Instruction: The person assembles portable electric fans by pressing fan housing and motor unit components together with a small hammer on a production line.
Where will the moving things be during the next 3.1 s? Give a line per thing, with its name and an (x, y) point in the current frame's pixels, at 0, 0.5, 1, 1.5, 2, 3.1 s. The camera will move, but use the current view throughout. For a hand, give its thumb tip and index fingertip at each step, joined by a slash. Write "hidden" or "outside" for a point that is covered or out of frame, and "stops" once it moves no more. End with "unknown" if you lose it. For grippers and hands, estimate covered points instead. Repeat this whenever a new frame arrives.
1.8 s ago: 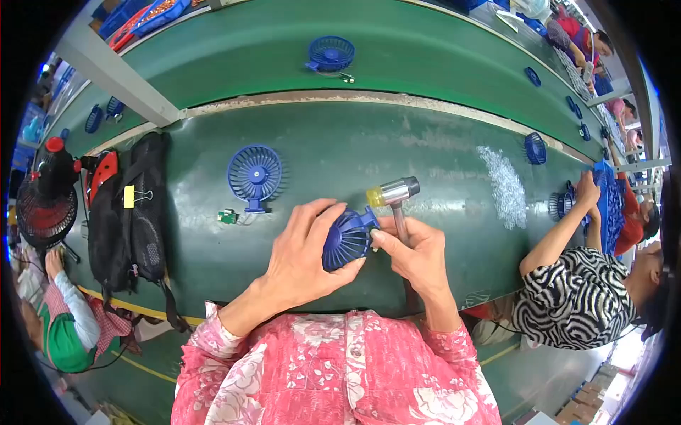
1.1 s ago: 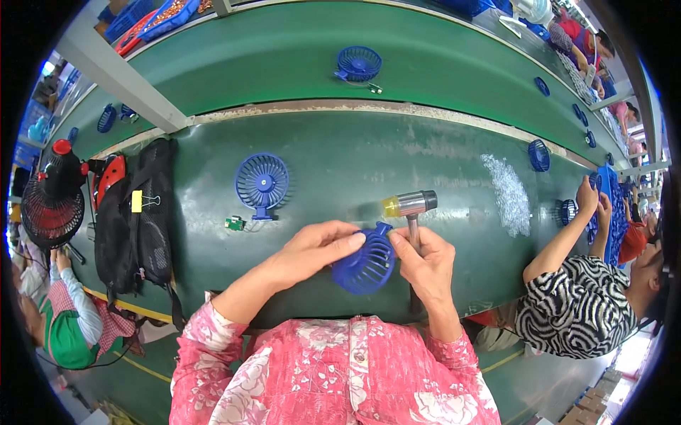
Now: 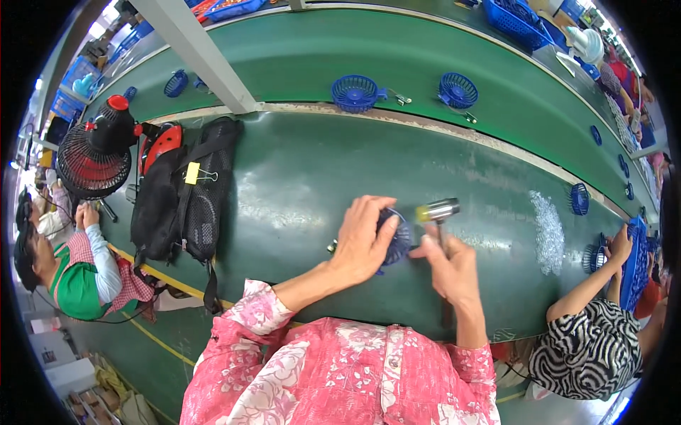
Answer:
small hammer with yellow tip: (441, 236) (462, 227) (482, 211) (467, 205) (454, 223) (463, 218)
blue fan housing with wired circuit board: (389, 236) (429, 244) (450, 229) (439, 227) (422, 209) (428, 214)
left hand: (395, 223)/(391, 203) (362, 111)/(348, 91) (420, 252)/(421, 254) (427, 239)/(439, 256) (415, 232)/(427, 238) (424, 236)/(434, 239)
right hand: (424, 239)/(421, 235) (449, 227)/(438, 232) (471, 209)/(455, 214) (454, 206)/(442, 207) (441, 227)/(437, 222) (443, 221)/(441, 213)

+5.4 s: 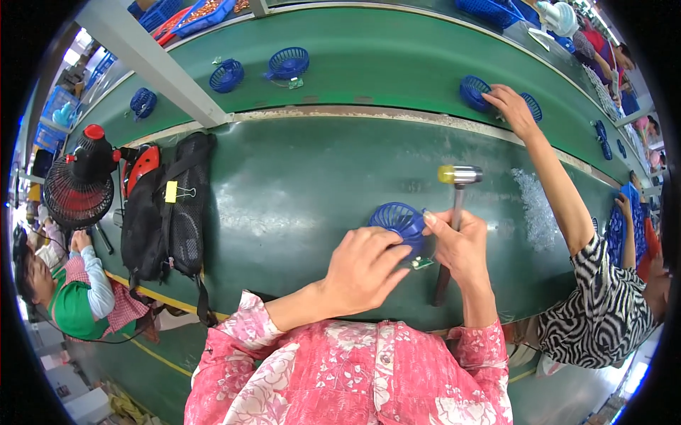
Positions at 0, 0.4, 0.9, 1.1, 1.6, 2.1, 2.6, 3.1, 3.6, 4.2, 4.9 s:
small hammer with yellow tip: (458, 205) (452, 216) (499, 228) (535, 227) (535, 213) (473, 224) (456, 226) (463, 227) (449, 236) (459, 235) (511, 270)
blue fan housing with wired circuit board: (397, 228) (394, 233) (391, 237) (391, 242) (396, 245) (403, 253) (414, 259) (415, 253) (407, 250) (410, 260) (298, 71)
left hand: (399, 267)/(399, 247) (398, 263)/(407, 243) (391, 267)/(400, 248) (389, 268)/(397, 253) (399, 271)/(399, 233) (401, 273)/(401, 225) (411, 282)/(415, 230) (415, 277)/(411, 225) (410, 270)/(400, 220) (410, 244)/(401, 229) (336, 99)/(342, 75)
right hand: (428, 217)/(431, 229) (449, 231)/(456, 220) (497, 234)/(496, 240) (525, 229)/(526, 231) (529, 216)/(532, 218) (459, 229)/(448, 231) (444, 231)/(431, 241) (445, 233)/(432, 234) (429, 245)/(429, 246) (437, 238)/(433, 241) (498, 238)/(477, 240)

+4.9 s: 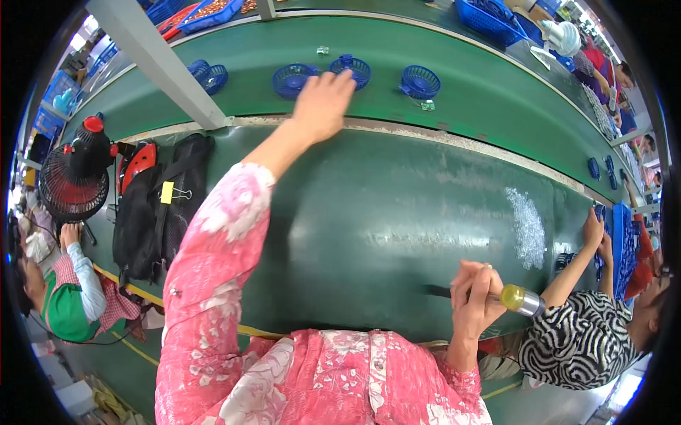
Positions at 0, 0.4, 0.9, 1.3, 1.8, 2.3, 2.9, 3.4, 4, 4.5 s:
small hammer with yellow tip: (492, 296) (497, 276) (460, 231) (444, 217) (436, 202) (427, 198) (416, 252) (418, 254) (393, 261) (460, 226)
blue fan housing with wired circuit board: (350, 72) (387, 111) (421, 250) (418, 252) (417, 247) (415, 245) (397, 218) (396, 219) (399, 226) (399, 239)
left hand: (338, 106)/(346, 83) (398, 130)/(392, 127) (388, 223)/(395, 206) (383, 247)/(384, 254) (389, 250)/(394, 268) (392, 251)/(400, 262) (383, 233)/(395, 240) (382, 235)/(386, 228) (383, 239)/(388, 250) (361, 187)/(349, 194)
right hand: (483, 265)/(462, 264) (477, 248)/(469, 245) (443, 234)/(433, 245) (439, 217)/(428, 239) (429, 205)/(418, 228) (420, 199)/(414, 225) (402, 256)/(400, 241) (405, 273)/(410, 252) (396, 271)/(398, 255) (428, 233)/(428, 234)

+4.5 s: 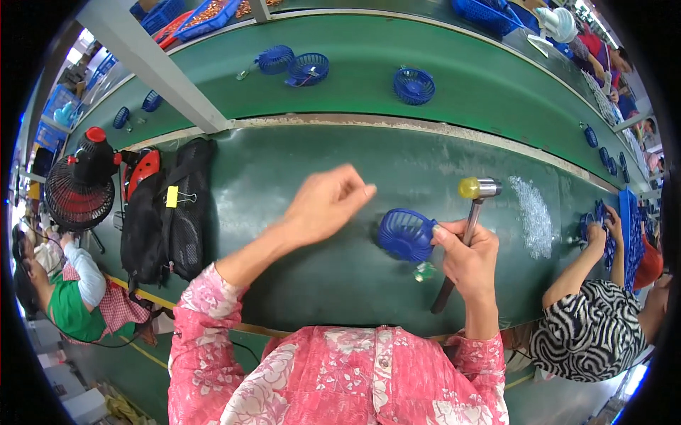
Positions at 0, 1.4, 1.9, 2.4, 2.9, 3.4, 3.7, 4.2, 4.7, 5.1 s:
small hammer with yellow tip: (471, 221) (440, 218) (471, 245) (505, 247) (517, 216) (471, 231) (451, 233) (450, 235) (447, 236) (451, 243)
blue fan housing with wired circuit board: (406, 234) (401, 242) (400, 243) (386, 254) (387, 254) (396, 258) (402, 269) stops
blue fan housing with wired circuit board: (276, 60) (274, 130) (290, 221) stops
left hand: (370, 186)/(359, 194) (252, 104)/(274, 118) (378, 281)/(395, 260) (379, 284)/(386, 275) (389, 280)/(382, 236) (390, 279)/(395, 231) (397, 295)/(409, 244) (399, 295)/(409, 243) (399, 295)/(411, 243) (395, 295)/(406, 240)
right hand: (439, 229)/(439, 231) (430, 226)/(445, 240) (464, 255)/(470, 233) (496, 248)/(501, 249) (512, 219)/(516, 226) (453, 241)/(446, 237) (436, 243)/(424, 246) (432, 244)/(420, 249) (432, 244)/(419, 252) (432, 256)/(419, 248)

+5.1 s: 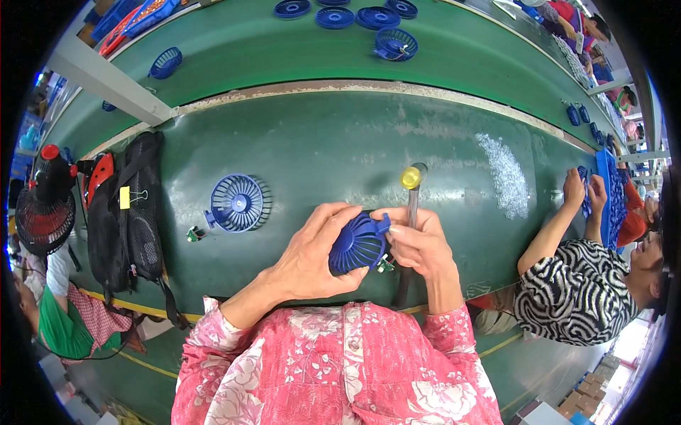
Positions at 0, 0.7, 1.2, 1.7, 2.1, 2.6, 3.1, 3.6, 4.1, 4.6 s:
small hammer with yellow tip: (413, 207) (407, 221) (425, 209) (394, 205) (363, 208) (407, 181) (379, 214) (386, 225) (365, 243) (354, 245)
blue fan housing with wired circuit board: (356, 243) (347, 237) (348, 202) (286, 38) stops
blue fan housing with wired circuit board: (240, 203) (240, 203) (240, 203) (257, 204) (330, 220) (372, 211) (343, 176) (346, 179) (345, 180) (335, 173)
left hand: (357, 269)/(360, 209) (355, 258)/(350, 201) (347, 189)/(341, 168) (281, 199)/(262, 175) (320, 198)/(314, 178) (340, 220)/(346, 221) (331, 204)/(329, 200) (334, 206)/(334, 203) (329, 217)/(336, 201) (341, 225)/(329, 193)
right hand: (393, 223)/(378, 216) (383, 231)/(381, 230) (398, 214)/(400, 205) (376, 216)/(368, 213) (345, 223)/(349, 223) (394, 189)/(387, 199) (361, 223)/(365, 212) (364, 239)/(361, 240) (362, 253)/(360, 231) (359, 256)/(358, 220)

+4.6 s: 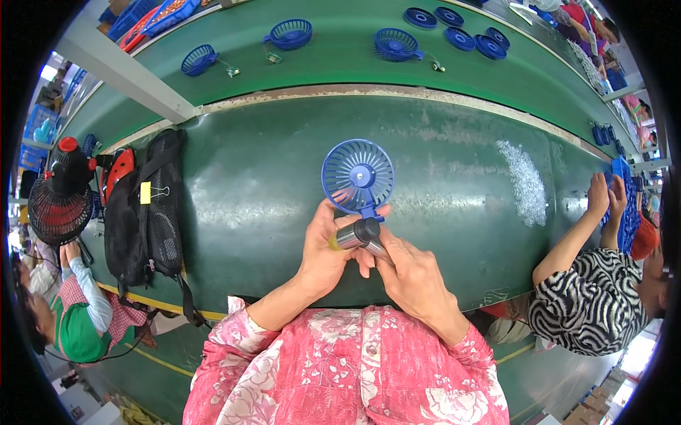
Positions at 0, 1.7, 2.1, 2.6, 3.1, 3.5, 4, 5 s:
small hammer with yellow tip: (376, 248) (382, 264) (402, 226) (422, 207) (419, 206) (420, 205) (415, 227) (381, 225)
blue fan housing with wired circuit board: (359, 175) (391, 203) (373, 179) (382, 192) (382, 194) (383, 190) (374, 182) (391, 184)
left hand: (364, 227)/(351, 195) (363, 237)/(337, 184) (359, 212)/(359, 192) (376, 230)/(379, 212) (380, 216)/(390, 211) (379, 210)/(390, 209) (367, 202)/(380, 201) (381, 191)/(381, 213)
right hand: (380, 259)/(380, 222) (377, 259)/(373, 230) (378, 238)/(399, 198) (403, 212)/(409, 186) (395, 218)/(411, 183) (398, 213)/(406, 187) (396, 248)/(399, 225) (391, 232)/(388, 211)

